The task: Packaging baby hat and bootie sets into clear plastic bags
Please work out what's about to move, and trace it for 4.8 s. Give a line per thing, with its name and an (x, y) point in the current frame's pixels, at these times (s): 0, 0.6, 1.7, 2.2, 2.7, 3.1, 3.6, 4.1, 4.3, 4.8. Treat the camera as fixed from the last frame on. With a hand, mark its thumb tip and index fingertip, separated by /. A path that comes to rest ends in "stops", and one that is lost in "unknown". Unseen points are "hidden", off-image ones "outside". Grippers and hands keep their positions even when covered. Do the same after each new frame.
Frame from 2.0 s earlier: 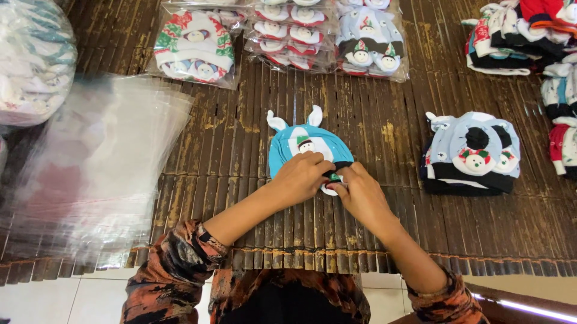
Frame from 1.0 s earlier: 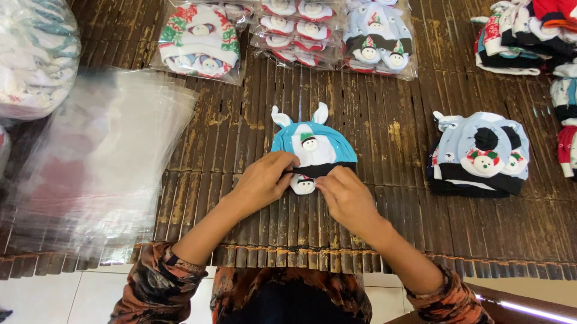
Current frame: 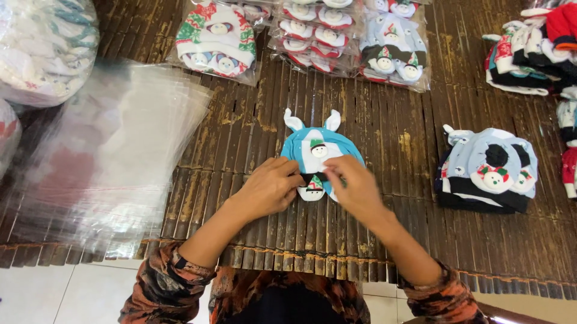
turquoise snowman baby hat: (321, 156) (321, 156) (321, 156) (322, 159) (322, 159) (322, 159) (322, 159) (326, 159) (328, 157) (401, 202)
snowman bootie: (311, 189) (313, 190) (311, 189) (310, 190) (310, 190) (310, 190) (310, 190) (315, 192) (315, 192) (392, 247)
snowman bootie: hidden (343, 191) (341, 191) (343, 193) (341, 194) (341, 194) (341, 194) (348, 191) (347, 192) (434, 240)
clear plastic bag: hidden hidden hidden (115, 151) (180, 143) (267, 139) (280, 134) (278, 133) (281, 131) (304, 136)
left hand: (294, 187)/(295, 185) (311, 183)/(308, 181) (295, 183)/(295, 179) (145, 169)/(132, 160) (222, 134)/(226, 138) (323, 157)/(304, 123) (299, 164)/(296, 163) (306, 169)/(300, 167) (309, 169)/(310, 153) (332, 159)/(338, 153)
right hand: (329, 169)/(324, 164) (347, 181)/(344, 177) (347, 177)/(341, 171) (349, 179)/(345, 171) (315, 175)/(308, 156) (326, 143)/(323, 151) (349, 157)/(363, 166) (327, 161)/(332, 159) (322, 164)/(333, 140) (403, 208)/(407, 177)

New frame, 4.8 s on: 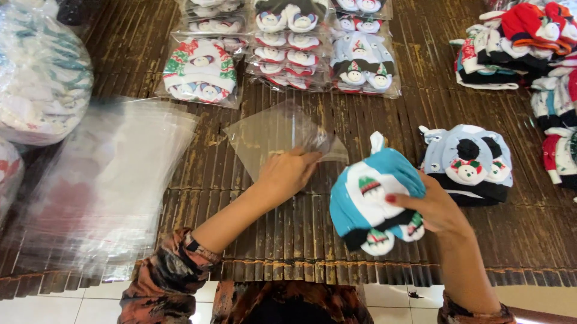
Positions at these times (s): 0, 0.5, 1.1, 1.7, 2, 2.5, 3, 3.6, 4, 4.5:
turquoise snowman baby hat: (376, 196) (353, 214) (349, 206) (346, 206) (346, 206) (346, 205) (348, 204) (349, 203) (356, 205) (353, 207)
snowman bootie: (377, 241) (367, 249) (367, 238) (364, 240) hidden hidden hidden (366, 235) (368, 239) (368, 240)
snowman bootie: (411, 229) (392, 227) (386, 217) (385, 206) (383, 210) (384, 210) (382, 210) (381, 216) (385, 217) (382, 209)
clear plastic bag: (284, 146) (295, 146) (288, 154) (272, 156) (275, 151) (280, 148) (278, 148) (280, 150) (286, 152) (284, 154)
left hand: (311, 164)/(318, 158) (328, 184)/(324, 188) (330, 180)/(333, 188) (326, 165)/(331, 165) (323, 169)/(329, 166) (301, 177)/(314, 153) (307, 179)/(320, 165) (331, 179)/(333, 170) (341, 193)/(347, 178) (343, 195)/(345, 176)
right hand: (385, 205)/(386, 175) (368, 215)/(359, 195) (357, 196)/(354, 173) (320, 206)/(316, 187) (307, 192)/(316, 184) (307, 192)/(308, 179) (307, 200)/(313, 196) (373, 187)/(375, 181) (367, 195)/(374, 193) (358, 213)/(373, 194)

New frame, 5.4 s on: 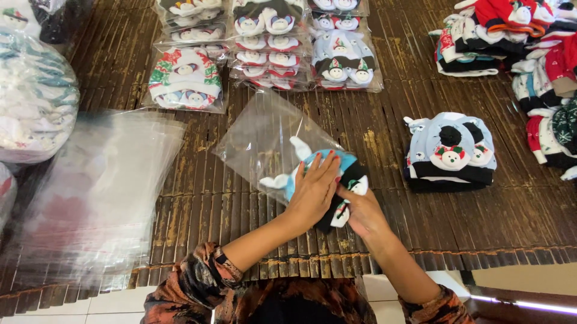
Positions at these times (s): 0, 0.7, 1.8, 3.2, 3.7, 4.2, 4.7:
turquoise snowman baby hat: (325, 182) (326, 169) (304, 167) (287, 168) (300, 152) (301, 142) (301, 142)
snowman bootie: (340, 214) (332, 198) hidden (291, 199) (289, 181) (286, 167) (286, 168)
snowman bootie: (358, 185) (355, 178) hidden (315, 181) (320, 179) (315, 170) (316, 171)
clear plastic bag: (281, 151) (288, 153) (280, 158) (297, 177) (307, 169) (305, 158) (306, 157)
left hand: (337, 180)/(339, 158) (313, 190)/(321, 157) (335, 176)/(336, 148) (265, 181)/(253, 161) (270, 162)/(253, 132) (272, 177)/(255, 146) (284, 182)/(274, 150)
right hand: (335, 186)/(339, 178) (333, 175)/(337, 170) (324, 187)/(329, 172) (363, 219)/(350, 210) (348, 162)/(346, 165) (344, 165)/(343, 175) (349, 168)/(348, 171)

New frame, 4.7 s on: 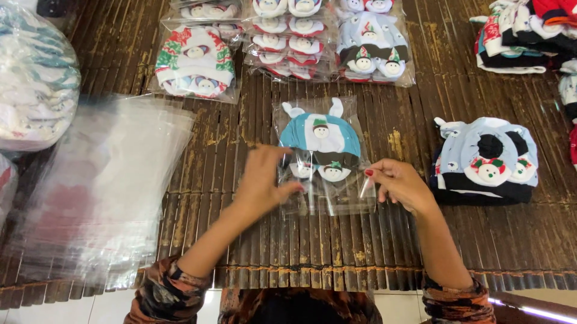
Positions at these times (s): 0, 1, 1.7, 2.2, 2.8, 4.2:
left hand: (300, 186)/(291, 150) (317, 199)/(314, 201) (318, 200)/(315, 202) (315, 201)/(313, 204) (316, 201)/(314, 204) (287, 183)/(270, 158)
right hand: (371, 172)/(368, 174) (338, 199)/(332, 168) (314, 190)/(310, 170) (318, 197)/(308, 174) (318, 195)/(309, 169) (357, 172)/(357, 175)

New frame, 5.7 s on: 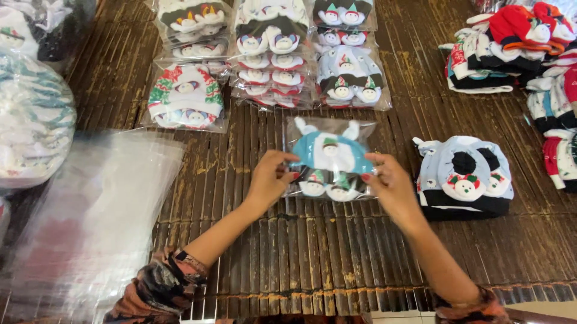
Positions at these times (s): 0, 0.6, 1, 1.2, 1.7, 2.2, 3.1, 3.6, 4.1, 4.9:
turquoise snowman baby hat: (331, 158) (355, 57) (346, 56) stops
snowman bootie: (313, 184) (346, 76) (337, 73) stops
snowman bootie: (342, 189) (370, 80) (361, 78) stops
clear plastic bag: (330, 159) (355, 61) (348, 60) stops
light blue bear baby hat: (463, 176) (463, 176) (463, 176) (463, 176) (459, 164) (472, 139) (303, 191) (297, 188) stops
light blue bear bootie: (463, 175) (463, 175) (463, 175) (462, 172) (460, 164) (396, 177) (293, 198) (286, 194) (286, 191) (332, 167)
light blue bear bootie: (496, 173) (496, 173) (496, 173) (496, 173) (487, 156) (423, 169) (317, 191) (348, 172) (342, 176) (342, 176)
left hand: (296, 174)/(298, 158) (344, 89)/(347, 79) (345, 154)/(350, 144) (336, 172)/(342, 163) (322, 212)/(332, 204) (321, 217)/(330, 210) (279, 183)/(271, 161) (266, 175)/(256, 156) (264, 174)/(246, 148) (287, 204)/(286, 200)
right hand: (364, 175)/(365, 155) (390, 72)/(383, 57) (380, 64)/(381, 52) (408, 81)/(400, 72) (450, 194)/(451, 159) (490, 142)/(494, 136) (319, 183)/(326, 179) (357, 164)/(357, 160) (283, 215)/(277, 193) (341, 160)/(338, 162)

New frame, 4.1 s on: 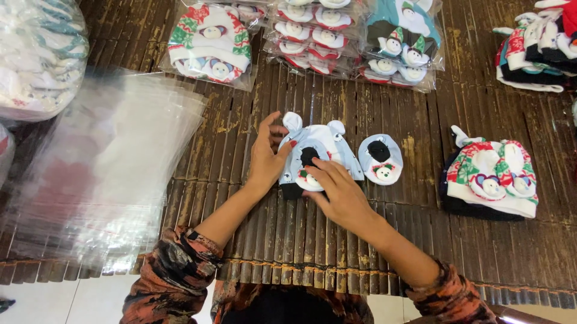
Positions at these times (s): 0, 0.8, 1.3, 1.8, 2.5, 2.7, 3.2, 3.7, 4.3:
light blue bear bootie: (311, 166) (366, 148) (318, 182) (312, 187) (309, 188) (310, 189) (308, 194) (313, 198) (313, 197)
left hand: (291, 143)/(277, 113) (310, 179)/(309, 175) (314, 158)/(322, 153) (299, 188)/(308, 167) (296, 182)/(297, 178) (298, 186)/(299, 181) (295, 186)/(304, 184) (305, 208)/(300, 195) (310, 211)/(313, 189)
right hand: (308, 190)/(305, 166) (383, 142)/(376, 144) (322, 196)/(313, 185) (312, 212)/(314, 183) (311, 194)/(317, 182) (309, 197)/(315, 185) (323, 192)/(317, 193) (330, 191)/(324, 192) (330, 193)/(325, 196)

